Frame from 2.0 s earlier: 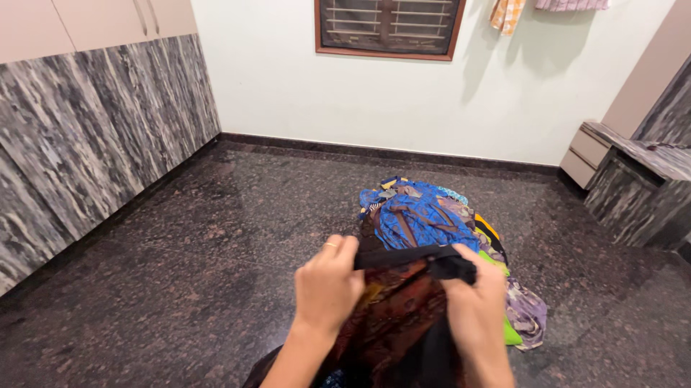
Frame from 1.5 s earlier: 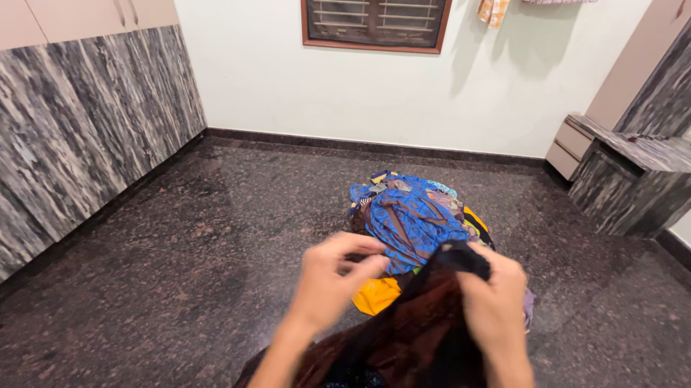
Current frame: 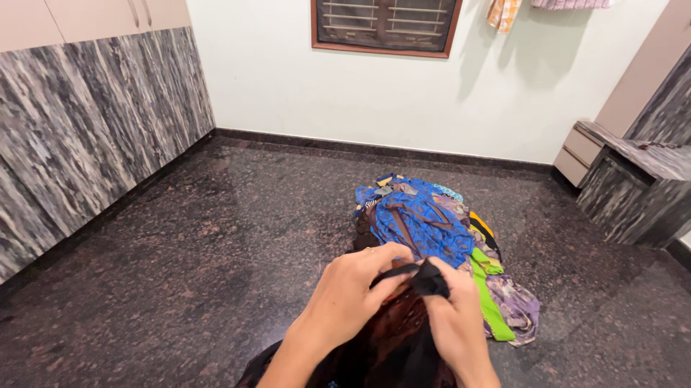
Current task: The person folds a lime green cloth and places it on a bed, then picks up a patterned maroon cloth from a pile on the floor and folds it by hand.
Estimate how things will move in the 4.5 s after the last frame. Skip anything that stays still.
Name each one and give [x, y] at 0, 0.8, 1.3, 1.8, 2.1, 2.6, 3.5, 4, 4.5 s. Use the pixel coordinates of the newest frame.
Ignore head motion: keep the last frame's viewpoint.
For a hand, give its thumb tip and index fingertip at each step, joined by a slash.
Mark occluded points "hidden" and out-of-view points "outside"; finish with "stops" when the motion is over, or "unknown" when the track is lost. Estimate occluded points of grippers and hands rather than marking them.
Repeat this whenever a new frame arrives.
maroon patterned cloth with black border: [394, 334] [407, 320] [409, 318] [384, 334] [385, 339] [387, 332] [411, 342] [414, 348] [413, 338]
left hand: [398, 278]/[403, 259] [327, 277]/[332, 264] [290, 244]/[293, 233] [380, 262]/[382, 252] [381, 265]/[382, 255] [371, 269]/[381, 257] [414, 297]/[407, 285] [425, 293]/[422, 278] [398, 286]/[401, 285]
right hand: [418, 278]/[413, 277] [504, 257]/[501, 271] [551, 262]/[557, 271] [415, 272]/[413, 272] [408, 279]/[417, 283] [420, 268]/[426, 280] [446, 264]/[448, 287] [444, 266]/[448, 293] [438, 270]/[452, 299]

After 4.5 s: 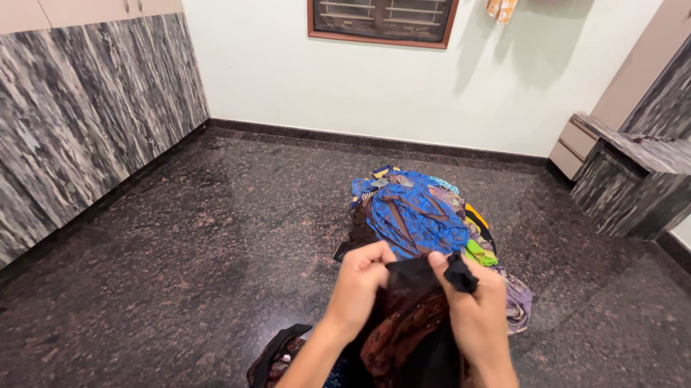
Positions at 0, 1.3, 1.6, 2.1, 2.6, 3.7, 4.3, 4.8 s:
maroon patterned cloth with black border: [408, 329] [381, 338] [383, 316] [404, 336] [406, 342] [407, 308] [396, 307] [380, 291]
left hand: [393, 277]/[396, 275] [394, 263]/[401, 248] [327, 248]/[329, 248] [411, 281]/[412, 259] [416, 284]/[421, 267] [265, 252]/[280, 239] [228, 234]/[225, 227] [265, 234]/[258, 231]
right hand: [434, 260]/[447, 289] [399, 272]/[400, 261] [435, 262]/[440, 257] [441, 266]/[446, 279] [424, 265]/[441, 283] [553, 236]/[554, 275] [478, 218]/[490, 252] [450, 196]/[478, 201]

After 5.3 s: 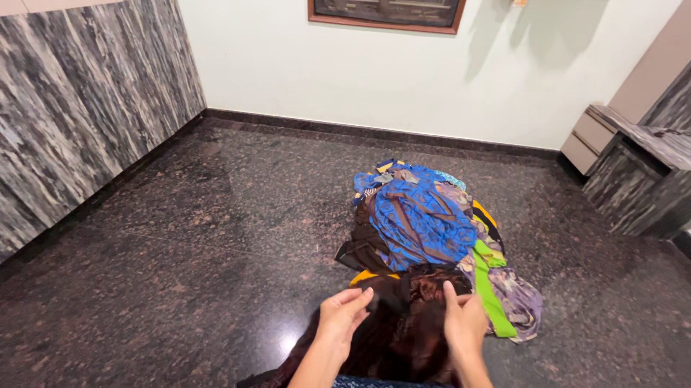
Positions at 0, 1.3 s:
left hand: [369, 292]/[366, 292] [410, 315]/[405, 306]
right hand: [450, 285]/[459, 296] [417, 305]/[418, 296]

